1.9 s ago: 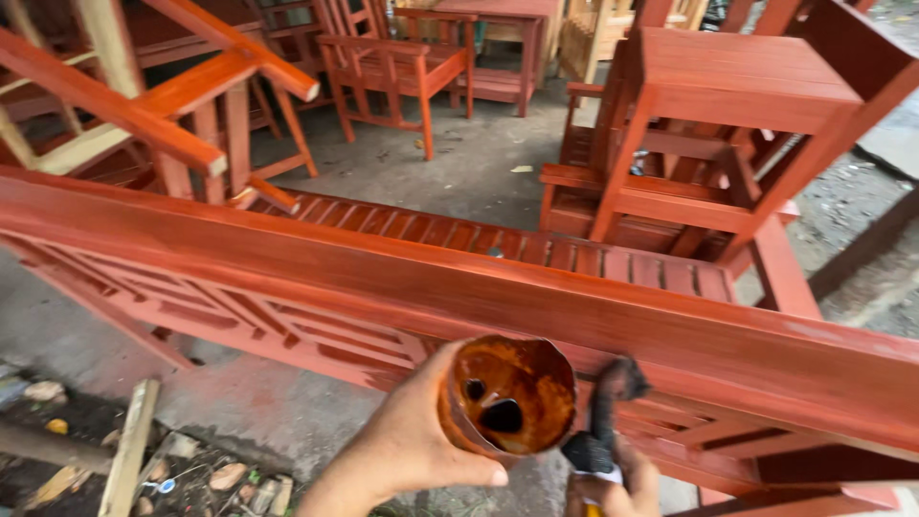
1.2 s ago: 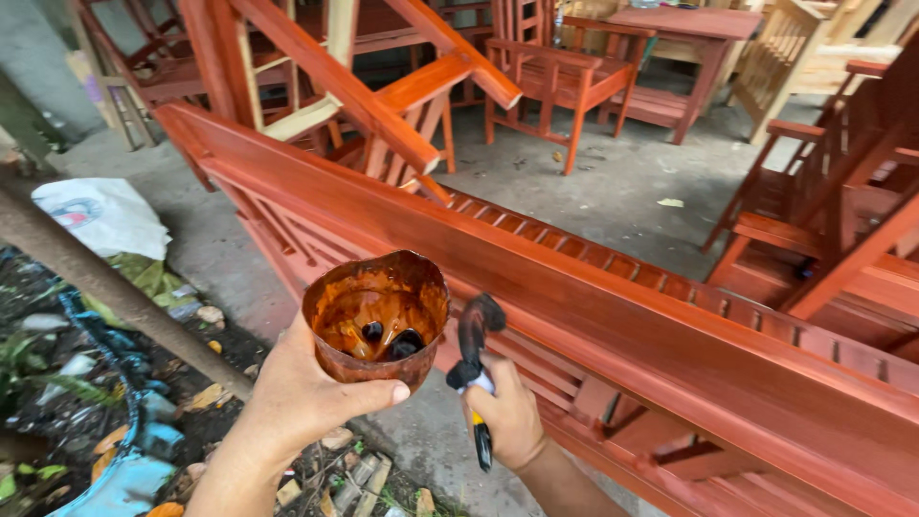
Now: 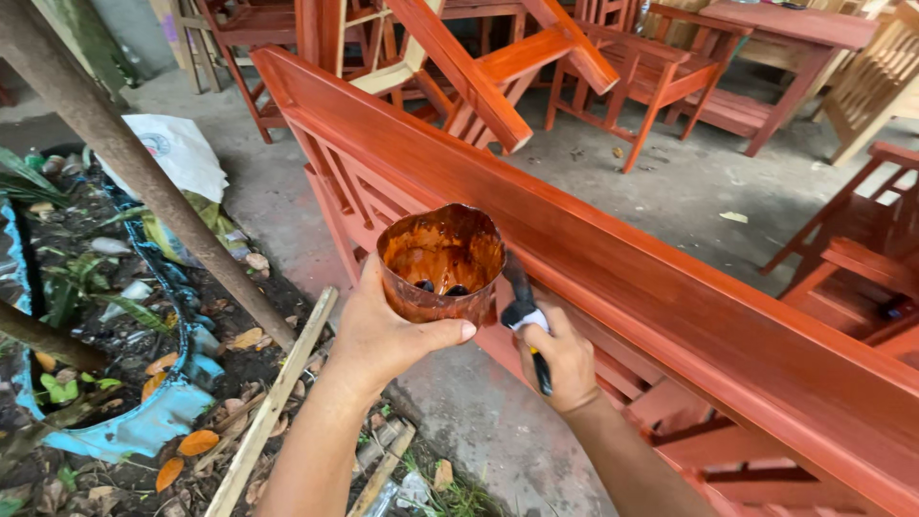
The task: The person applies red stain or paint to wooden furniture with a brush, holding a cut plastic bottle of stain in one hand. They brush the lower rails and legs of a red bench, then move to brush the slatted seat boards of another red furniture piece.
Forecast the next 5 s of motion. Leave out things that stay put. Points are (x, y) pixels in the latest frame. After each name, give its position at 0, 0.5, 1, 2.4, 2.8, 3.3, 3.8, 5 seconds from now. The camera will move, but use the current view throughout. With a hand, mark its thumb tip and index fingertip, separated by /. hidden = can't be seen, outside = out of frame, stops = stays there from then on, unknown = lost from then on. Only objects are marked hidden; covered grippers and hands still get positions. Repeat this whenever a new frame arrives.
cut plastic bottle cup of stain: (441, 269) (593, 353) (584, 346) outside outside outside outside outside
black and yellow paintbrush wrapped in cloth: (526, 317) (777, 511) (759, 503) outside outside outside outside outside
left hand: (467, 326)/(425, 242) (626, 445)/(561, 314) (617, 436)/(553, 305) outside outside outside outside outside
right hand: (524, 337)/(519, 330) outside outside outside outside outside outside outside

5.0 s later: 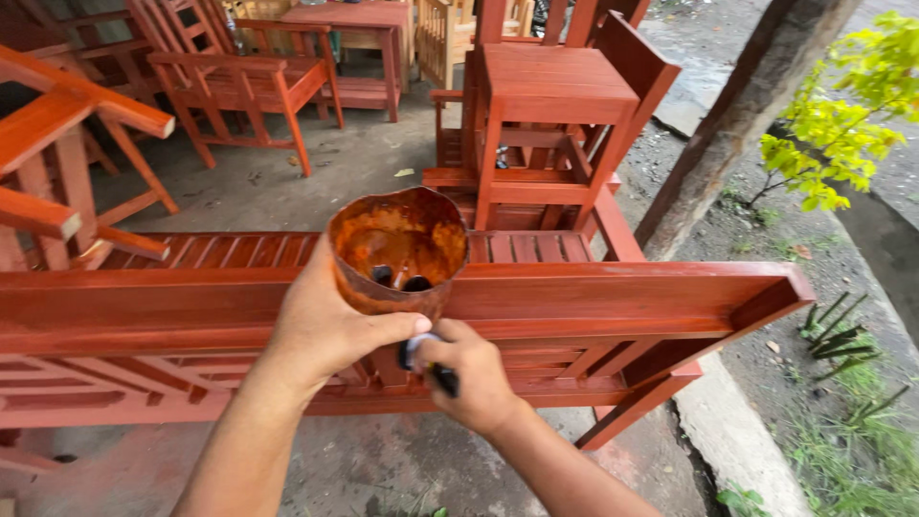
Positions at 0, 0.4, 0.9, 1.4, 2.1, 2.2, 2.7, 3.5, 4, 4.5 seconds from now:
cut plastic bottle cup of stain: (398, 251) (662, 270) (903, 373) outside (895, 273) (884, 256) (829, 173) (721, 158) (611, 187) (592, 259)
black and yellow paintbrush wrapped in cloth: (427, 359) (700, 344) outside outside outside outside (907, 146) (733, 122) (617, 141) (527, 222)
left hand: (423, 321)/(376, 224) (681, 339)/(639, 236) (911, 443)/(853, 327) outside (915, 304)/(871, 245) (914, 288)/(861, 238) (863, 193)/(804, 162) (758, 170)/(687, 160) (639, 192)/(590, 193) (611, 249)/(576, 276)
right hand: (432, 372)/(423, 367) (707, 362)/(708, 357) outside outside outside outside (905, 162)/(917, 150) (738, 130)/(737, 116) (622, 144)/(617, 132) (533, 209)/(521, 207)

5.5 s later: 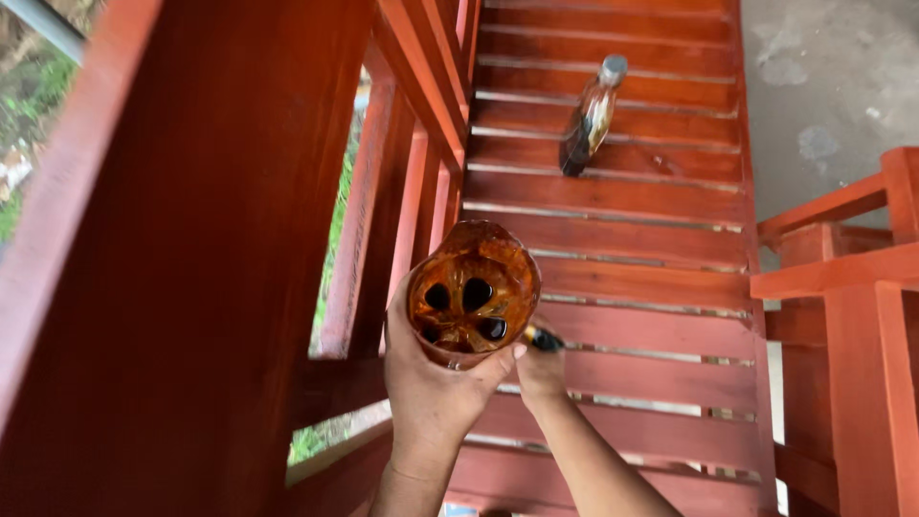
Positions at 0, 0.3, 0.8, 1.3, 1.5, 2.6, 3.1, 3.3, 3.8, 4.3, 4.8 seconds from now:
cut plastic bottle cup of stain: (472, 293) (453, 354) (468, 373) (481, 372) (473, 371) (441, 424) (444, 420) (451, 404) (470, 388) (474, 376) (472, 391)
black and yellow paintbrush wrapped in cloth: (541, 339) (526, 334) (698, 349) (616, 351) (658, 350) (488, 330) (484, 350) (497, 347) (739, 368) (581, 359) (724, 343)
left hand: (525, 343)/(426, 271) (509, 397)/(420, 339) (514, 416)/(429, 354) (527, 417)/(440, 350) (519, 414)/(435, 349) (427, 437)/(396, 394) (496, 455)/(401, 397) (502, 432)/(409, 380) (517, 426)/(438, 369) (523, 412)/(443, 355) (452, 395)/(420, 361)
right hand: (504, 323)/(512, 307) (499, 324)/(506, 321) (701, 357)/(709, 353) (605, 376)/(598, 367) (640, 374)/(644, 367) (479, 329)/(484, 325) (471, 355)/(475, 352) (500, 358)/(499, 352) (738, 384)/(736, 376) (583, 377)/(584, 367) (710, 349)/(716, 338)

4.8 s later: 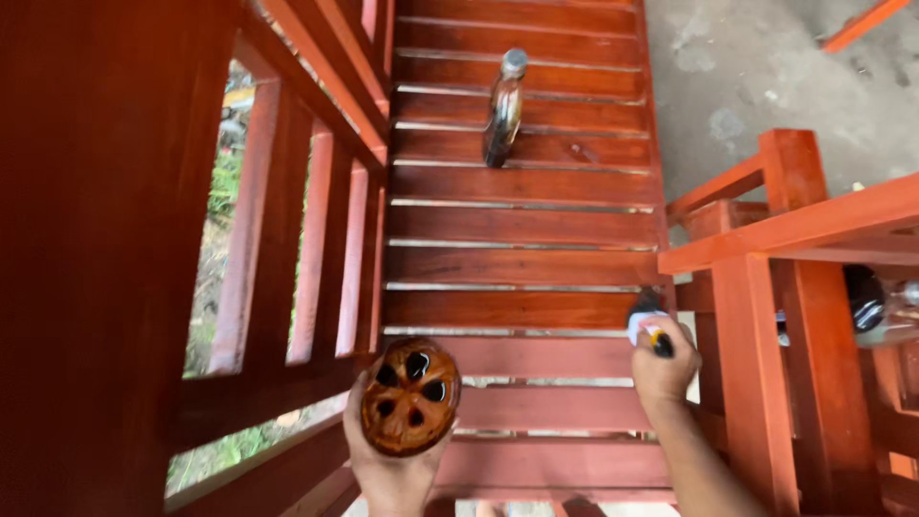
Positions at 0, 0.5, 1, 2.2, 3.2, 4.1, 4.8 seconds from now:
cut plastic bottle cup of stain: (409, 396) (393, 434) (390, 428) (402, 375) (394, 396) (396, 405) (405, 423)
black and yellow paintbrush wrapped in cloth: (650, 323) (467, 346) (471, 363) (577, 374) (645, 370) (487, 371) (603, 364)
left hand: (385, 405)/(356, 370) (372, 430)/(348, 393) (431, 446)/(340, 402) (449, 404)/(365, 360) (439, 423)/(353, 383) (439, 430)/(350, 390) (444, 454)/(352, 400)
right hand: (639, 329)/(643, 319) (465, 354)/(471, 338) (470, 367)/(471, 360) (567, 408)/(558, 390) (635, 389)/(631, 380) (489, 387)/(483, 379) (614, 368)/(617, 359)

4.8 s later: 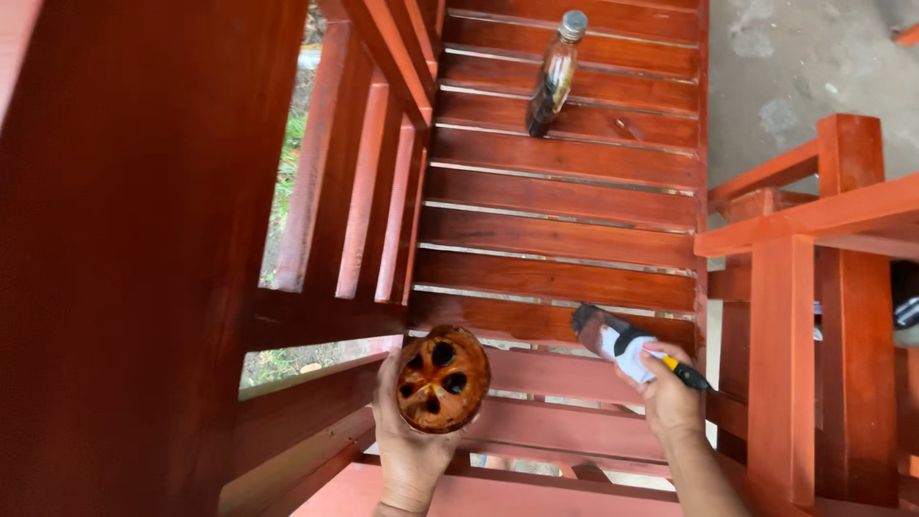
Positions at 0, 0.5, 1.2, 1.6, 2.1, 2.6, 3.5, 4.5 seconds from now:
cut plastic bottle cup of stain: (441, 379) (455, 420) (447, 424) (435, 419) (438, 392) (439, 402) (441, 399) (447, 391)
black and yellow paintbrush wrapped in cloth: (633, 348) (495, 331) (460, 330) (439, 348) (587, 366) (533, 356) (487, 314) (633, 333)
left hand: (475, 413)/(393, 352) (472, 451)/(405, 380) (472, 455)/(398, 384) (462, 446)/(389, 380) (466, 424)/(394, 361) (460, 433)/(394, 370) (462, 432)/(398, 365) (465, 423)/(406, 355)
right hand: (644, 352)/(649, 344) (501, 327)/(501, 316) (462, 329)/(462, 319) (440, 372)/(436, 362) (595, 378)/(589, 371) (538, 362)/(532, 357) (490, 330)/(488, 321) (635, 347)/(633, 340)

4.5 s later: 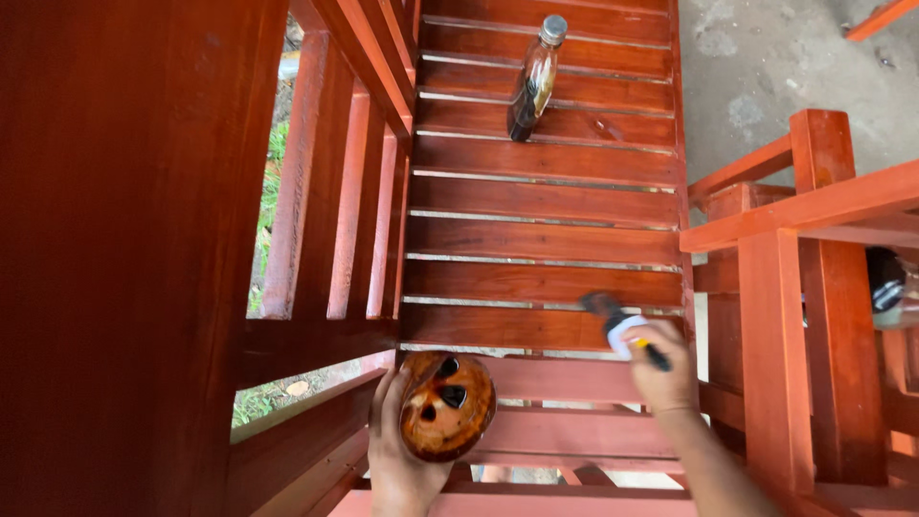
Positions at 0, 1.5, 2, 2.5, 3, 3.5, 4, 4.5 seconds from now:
cut plastic bottle cup of stain: (445, 406) (446, 394) (445, 391) (435, 393) (436, 388) (429, 365) stops
black and yellow paintbrush wrapped in cloth: (626, 332) (681, 300) (661, 301) (456, 280) (587, 294) (447, 275) (628, 290) (652, 287)
left hand: (465, 438)/(400, 372) (466, 427)/(405, 354) (463, 423)/(400, 362) (464, 418)/(387, 362) (463, 414)/(388, 359) (452, 384)/(390, 339) stops
right hand: (629, 346)/(627, 339) (674, 315)/(675, 305) (659, 299)/(664, 293) (445, 280)/(450, 275) (587, 294)/(592, 290) (455, 295)/(443, 286) (634, 304)/(632, 298) (646, 313)/(635, 301)

